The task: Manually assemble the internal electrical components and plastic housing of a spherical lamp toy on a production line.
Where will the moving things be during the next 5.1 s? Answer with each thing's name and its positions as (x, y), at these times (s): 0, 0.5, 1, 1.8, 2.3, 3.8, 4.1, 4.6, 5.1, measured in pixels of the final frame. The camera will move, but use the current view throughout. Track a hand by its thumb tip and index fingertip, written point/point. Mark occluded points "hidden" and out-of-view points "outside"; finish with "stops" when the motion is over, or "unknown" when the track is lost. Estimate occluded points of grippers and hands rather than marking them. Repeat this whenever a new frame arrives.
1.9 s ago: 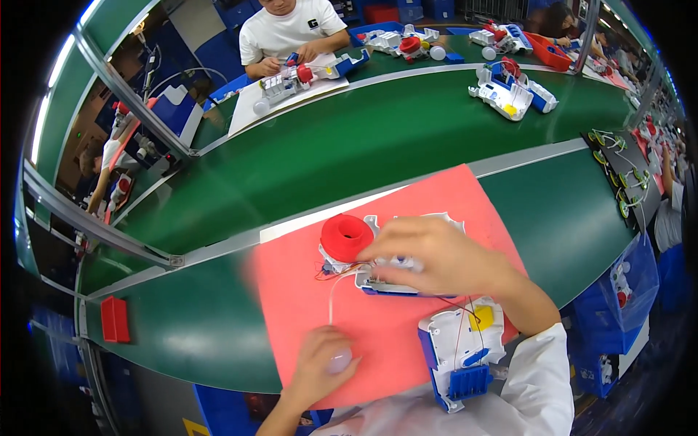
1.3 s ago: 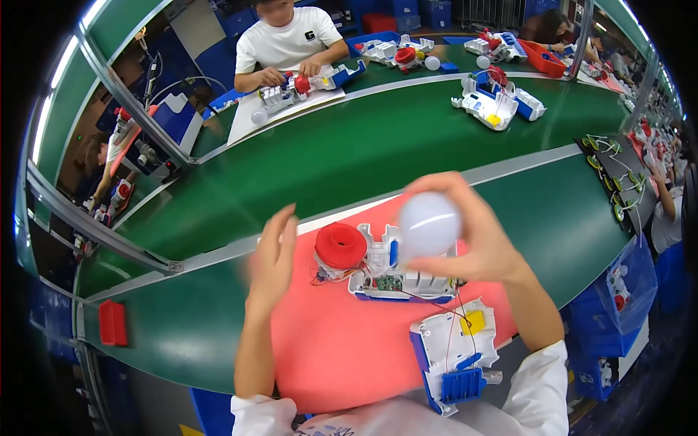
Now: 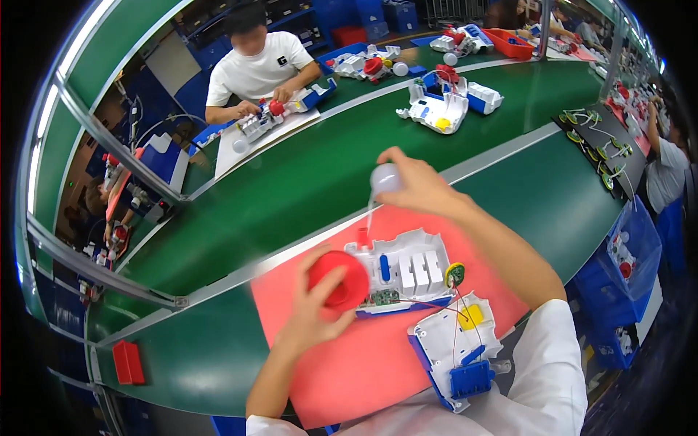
translucent white ball bulb: (386, 180) (434, 216) (435, 216) (425, 214) (426, 219) (431, 203) stops
red nozzle with white motor unit: (339, 279) (317, 293) (316, 296) (315, 302) (317, 298) (347, 259) stops
left hand: (349, 302)/(340, 264) (333, 303)/(296, 281) (335, 306)/(302, 289) (338, 313)/(304, 299) (341, 310)/(309, 296) (342, 282)/(354, 241) (332, 279)/(340, 261) (347, 274)/(331, 239) (360, 272)/(336, 238)
right hand: (379, 200)/(383, 166) (432, 228)/(424, 203) (426, 224)/(427, 201) (410, 213)/(420, 211) (406, 218)/(429, 208) (371, 285)/(344, 229) (383, 277)/(336, 212) (392, 257)/(373, 237) (394, 241)/(389, 242)

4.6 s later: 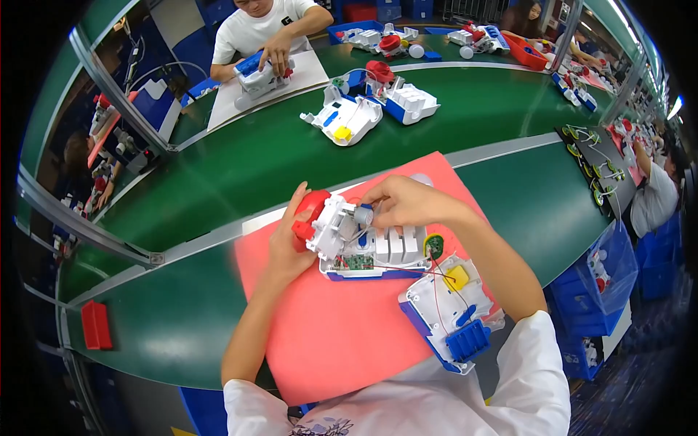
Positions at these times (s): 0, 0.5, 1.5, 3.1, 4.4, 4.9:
red nozzle with white motor unit: (325, 223) (323, 223) (397, 227) (431, 237) stops
wired toy assembly with white shells, red nozzle and bulb: (369, 108) (369, 108) (369, 108) (369, 108) (321, 172) (249, 327)
left hand: (325, 240)/(314, 201) (338, 239)/(319, 201) (391, 259)/(394, 197) (331, 175)/(321, 176) (289, 218)/(262, 202) (247, 361)/(221, 349)
right hand: (373, 227)/(356, 205) (376, 212)/(372, 212) (415, 237)/(413, 178) (456, 256)/(427, 208) (451, 257)/(432, 202) (454, 261)/(436, 199)

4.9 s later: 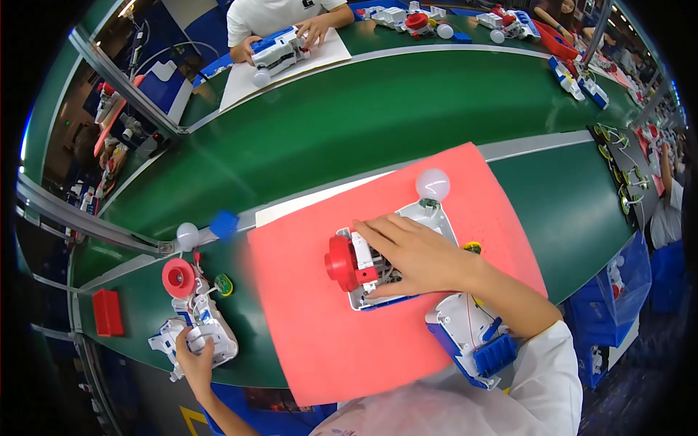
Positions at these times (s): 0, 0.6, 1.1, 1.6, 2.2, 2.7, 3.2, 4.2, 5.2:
red nozzle with white motor unit: (351, 262) (346, 262) (344, 237) stops
white and blue housing half with ribs and circuit board: (400, 258) (405, 258) (406, 238) stops
white and blue housing half with yellow block: (469, 335) (468, 325) (417, 329) (403, 337) (298, 341) (272, 274) (276, 286) stops
blue battery holder: (494, 355) (494, 355) (403, 344) (403, 354) (425, 300) stops
round yellow cap with green circuit board: (471, 249) (471, 249) (471, 249) (471, 249) (461, 235) (458, 240) (467, 242) (435, 285) (462, 241)
left hand: (207, 343)/(190, 331) (359, 288)/(346, 235) (351, 305)/(336, 263) (364, 405)/(355, 385) (219, 334)/(215, 327) (250, 305)/(239, 313) (404, 332)/(389, 306) (434, 313)/(433, 306) (370, 282)/(373, 271)
right hand: (375, 291)/(360, 223) (485, 308)/(493, 269) (441, 325)/(457, 282) (446, 282)/(440, 265) (489, 236)/(476, 238) (478, 241)/(469, 229) (467, 252)/(466, 227) (437, 299)/(449, 273) (461, 254)/(455, 232)

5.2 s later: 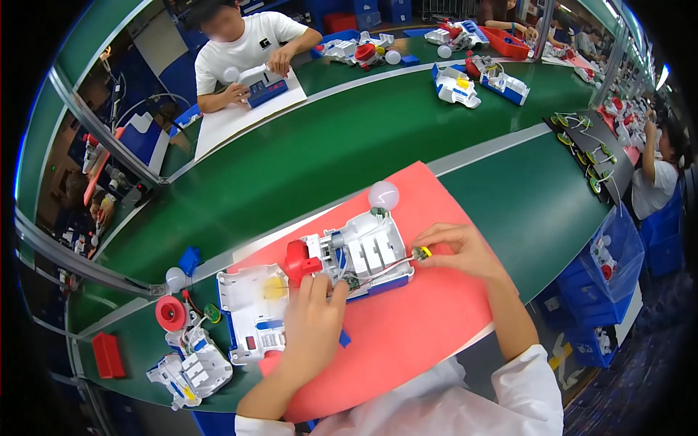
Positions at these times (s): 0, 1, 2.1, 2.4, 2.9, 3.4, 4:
blue battery holder: (344, 337) (344, 337) (344, 337) (344, 337) (344, 337) (356, 331) (324, 302)
left hand: (337, 301)/(339, 290) (383, 269)/(391, 237) (396, 263)/(389, 237) (397, 266)/(392, 238) (392, 264)/(387, 237) (361, 337)/(351, 329) (349, 312)/(338, 282)
right hand: (422, 265)/(412, 245) (422, 260)/(421, 235) (411, 257)/(407, 237) (413, 258)/(408, 236) (415, 263)/(407, 239) (386, 324)/(382, 302) (368, 294)/(350, 271)

